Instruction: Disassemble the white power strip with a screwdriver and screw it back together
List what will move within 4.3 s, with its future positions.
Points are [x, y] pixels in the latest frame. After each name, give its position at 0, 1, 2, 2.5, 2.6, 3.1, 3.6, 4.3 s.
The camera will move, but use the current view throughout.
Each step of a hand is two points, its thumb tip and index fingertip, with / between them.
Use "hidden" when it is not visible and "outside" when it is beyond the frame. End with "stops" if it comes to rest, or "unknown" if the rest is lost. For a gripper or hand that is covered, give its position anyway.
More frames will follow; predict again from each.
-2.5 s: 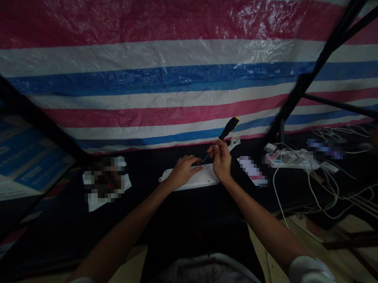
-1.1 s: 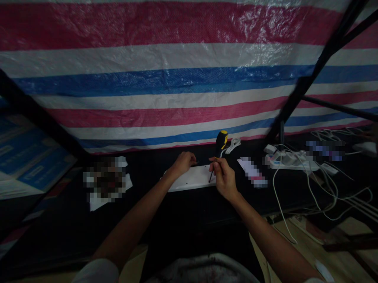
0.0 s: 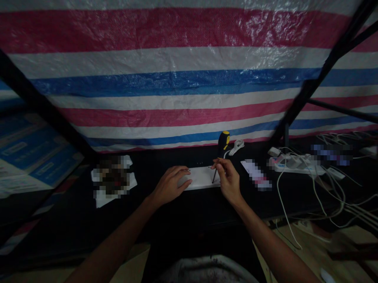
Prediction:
black and yellow screwdriver: [221, 153] [222, 150] [238, 136] [236, 138] stops
left hand: [190, 180]/[191, 175] [192, 178]/[192, 174] [199, 158]/[195, 161] [193, 161]/[196, 161] [194, 161]/[195, 161] [196, 164]/[194, 163] [196, 165]/[196, 164] [188, 178]/[187, 169]
right hand: [217, 166]/[215, 162] [217, 163]/[212, 164] [229, 144]/[223, 147] [228, 146]/[222, 148] stops

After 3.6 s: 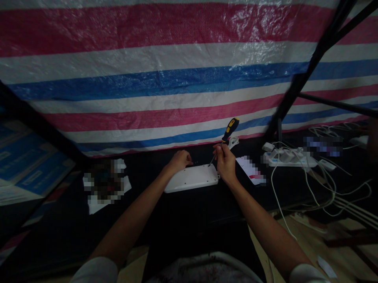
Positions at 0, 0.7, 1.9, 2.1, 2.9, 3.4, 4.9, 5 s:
black and yellow screwdriver: [226, 138] [227, 138] [193, 146] [189, 147] [189, 147] [194, 145] stops
left hand: [192, 165]/[191, 163] [184, 178]/[182, 169] [187, 196]/[184, 173] [187, 195]/[184, 173] [186, 195]/[184, 173] [186, 193]/[184, 173] [190, 172]/[190, 173] [190, 172]/[190, 173]
right hand: [219, 147]/[214, 149] [220, 147]/[215, 148] [190, 156]/[189, 161] [185, 159]/[189, 162] [189, 156]/[188, 154] [189, 156]/[187, 156] [191, 154]/[188, 156] [192, 153]/[188, 155]

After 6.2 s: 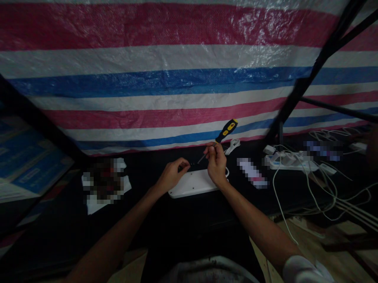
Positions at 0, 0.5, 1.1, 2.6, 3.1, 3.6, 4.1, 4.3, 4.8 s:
black and yellow screwdriver: [219, 139] [214, 141] [197, 157] [192, 159] [201, 156] [215, 152] [225, 148] stops
small metal screw: hidden hidden hidden hidden hidden [192, 181] [183, 163] stops
left hand: [189, 167]/[190, 167] [189, 165]/[189, 164] [187, 164]/[187, 163] [189, 191]/[189, 179] [190, 191]/[190, 181] [191, 184]/[192, 185] [182, 164]/[184, 163] [182, 165]/[186, 165] unknown
right hand: [212, 147]/[207, 147] [208, 150]/[204, 151] [195, 171]/[190, 173] [190, 175]/[188, 173] [196, 169]/[191, 170] [204, 163]/[198, 163] [214, 157]/[209, 157] stops

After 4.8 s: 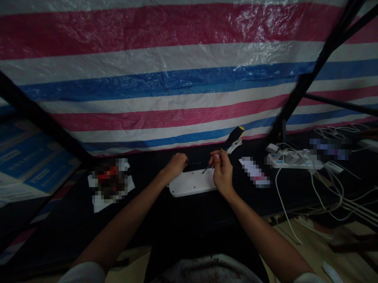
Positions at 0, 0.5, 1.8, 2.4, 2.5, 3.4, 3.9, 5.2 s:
black and yellow screwdriver: [226, 146] [222, 143] [187, 147] [187, 147] [187, 147] [174, 151] [170, 154] [177, 152]
right hand: [217, 155]/[212, 156] [213, 153]/[209, 154] [185, 156]/[182, 158] [185, 157]/[182, 158] [184, 157]/[180, 159] [171, 163]/[175, 166] [171, 166]/[170, 168] [174, 164]/[171, 163]

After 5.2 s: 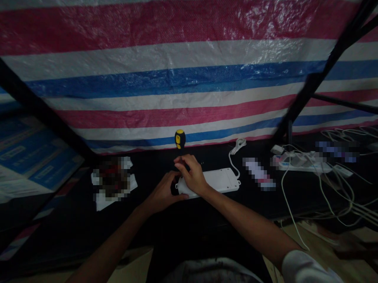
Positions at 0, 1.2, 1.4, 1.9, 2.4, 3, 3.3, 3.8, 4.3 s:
black and yellow screwdriver: [181, 152] [203, 146] [203, 145] [203, 146] [209, 143] [194, 153] [186, 159] [177, 165] [177, 165]
small metal screw: hidden [179, 172] [179, 164] [184, 162] [186, 162] stops
left hand: [187, 196]/[182, 177] [178, 173]/[181, 172] [179, 167]/[182, 165] [184, 163]/[187, 165] [185, 165]/[188, 161] [182, 164]/[185, 161] [173, 174]/[177, 176] [176, 178]/[176, 182] [175, 178]/[177, 181]
right hand: [177, 164]/[174, 163] [195, 155]/[188, 156] [195, 156]/[189, 157] [195, 157]/[189, 158] [202, 154]/[195, 155] [191, 166]/[184, 170] [184, 174]/[178, 179] [177, 181]/[175, 187] [178, 180]/[178, 185]

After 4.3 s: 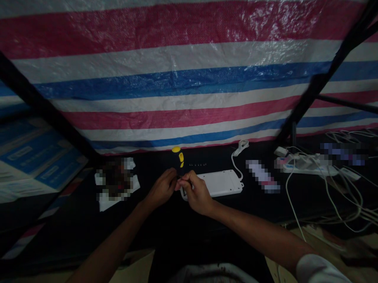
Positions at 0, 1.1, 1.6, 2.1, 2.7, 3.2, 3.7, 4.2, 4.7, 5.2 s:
black and yellow screwdriver: [180, 167] [179, 163] [177, 168] [185, 160] [210, 151] [227, 129] [208, 148] [211, 155] stops
small metal screw: hidden hidden hidden hidden [186, 179] [185, 161] [187, 165] stops
left hand: [177, 179]/[179, 182] [178, 178]/[180, 180] [178, 179]/[180, 179] [177, 177]/[181, 177] [186, 184]/[186, 183] [182, 165]/[186, 163] [187, 165]/[187, 165] [190, 165]/[188, 165] [185, 166]/[185, 164] [187, 166]/[187, 166]
right hand: [181, 181]/[181, 186] [181, 180]/[173, 178] [177, 183]/[174, 181] [184, 177]/[178, 178] [200, 162]/[195, 162] [222, 141]/[216, 142] [215, 154]/[215, 157] [218, 158]/[219, 160] [218, 159]/[219, 158] [213, 160]/[212, 160]

